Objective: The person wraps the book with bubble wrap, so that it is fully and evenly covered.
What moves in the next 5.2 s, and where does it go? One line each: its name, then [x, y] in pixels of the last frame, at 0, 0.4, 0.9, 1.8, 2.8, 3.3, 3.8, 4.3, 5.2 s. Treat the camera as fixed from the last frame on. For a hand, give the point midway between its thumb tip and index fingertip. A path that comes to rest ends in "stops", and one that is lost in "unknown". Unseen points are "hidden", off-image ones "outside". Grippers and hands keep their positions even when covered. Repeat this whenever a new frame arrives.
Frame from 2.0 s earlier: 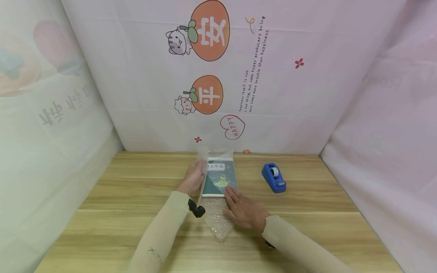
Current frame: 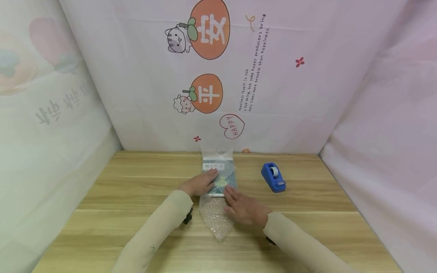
clear bubble wrap sheet: [218, 192] [219, 192] [220, 192] [219, 192] [219, 192] [219, 191] [219, 189] [220, 180] [219, 175]
left hand: [220, 178] [220, 178] [221, 179] [220, 179] [219, 212] [226, 232] [227, 226] [226, 206] [224, 170]
right hand: [228, 199] [230, 192] [232, 177] unknown

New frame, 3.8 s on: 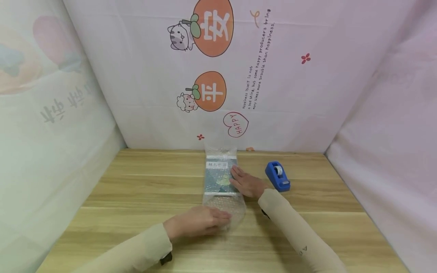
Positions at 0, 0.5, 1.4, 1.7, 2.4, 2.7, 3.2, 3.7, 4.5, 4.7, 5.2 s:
clear bubble wrap sheet: [223, 188] [223, 180] [222, 174] stops
left hand: [230, 226] [229, 206] [227, 170] [226, 166] [225, 168] [225, 167] [225, 166] [223, 172] [229, 190] stops
right hand: [235, 174] [236, 168] [238, 166] [238, 165] [238, 167] [234, 171] [235, 177] [235, 177] unknown

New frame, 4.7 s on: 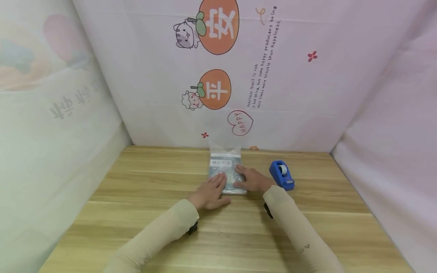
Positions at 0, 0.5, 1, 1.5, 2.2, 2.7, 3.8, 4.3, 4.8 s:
right hand: [239, 175] [239, 172] [242, 155] [247, 150] [244, 150] [243, 143] [226, 147] [229, 156] [229, 161]

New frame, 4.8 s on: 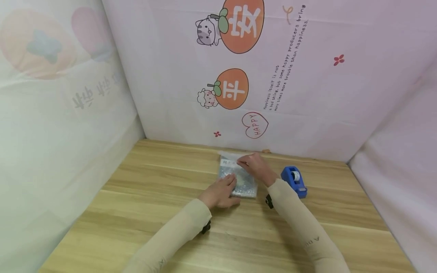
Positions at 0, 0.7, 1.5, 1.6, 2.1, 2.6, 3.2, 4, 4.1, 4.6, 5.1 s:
left hand: [243, 189] [243, 189] [234, 172] [234, 171] [236, 175] stops
right hand: [241, 163] [242, 171] [243, 176] [244, 176] [239, 179] [240, 178] [270, 174] [305, 184] [306, 185] [306, 187] [306, 189]

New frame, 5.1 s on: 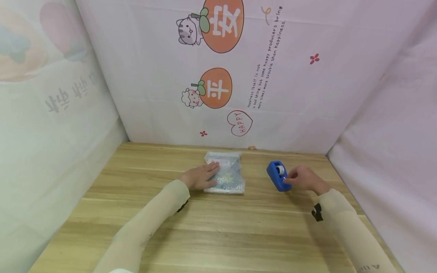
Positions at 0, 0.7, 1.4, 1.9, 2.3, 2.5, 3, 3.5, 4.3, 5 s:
right hand: [290, 182] [294, 183] [295, 181] [293, 182] [295, 181] [295, 182] [296, 184] [296, 186] [296, 192] [293, 190]

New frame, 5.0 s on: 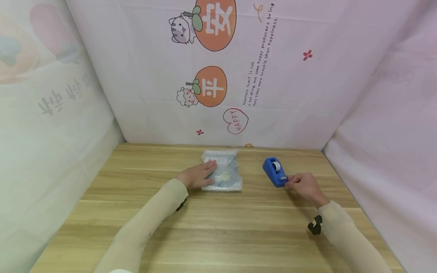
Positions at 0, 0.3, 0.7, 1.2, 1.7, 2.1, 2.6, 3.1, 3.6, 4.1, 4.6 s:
piece of clear tape: [285, 180] [286, 180] [287, 179] [282, 179] [255, 174] [232, 173] [223, 168] [220, 168] stops
right hand: [290, 186] [292, 187] [296, 188] [288, 181] [262, 175] [238, 174] [227, 166] [224, 169] [223, 171] stops

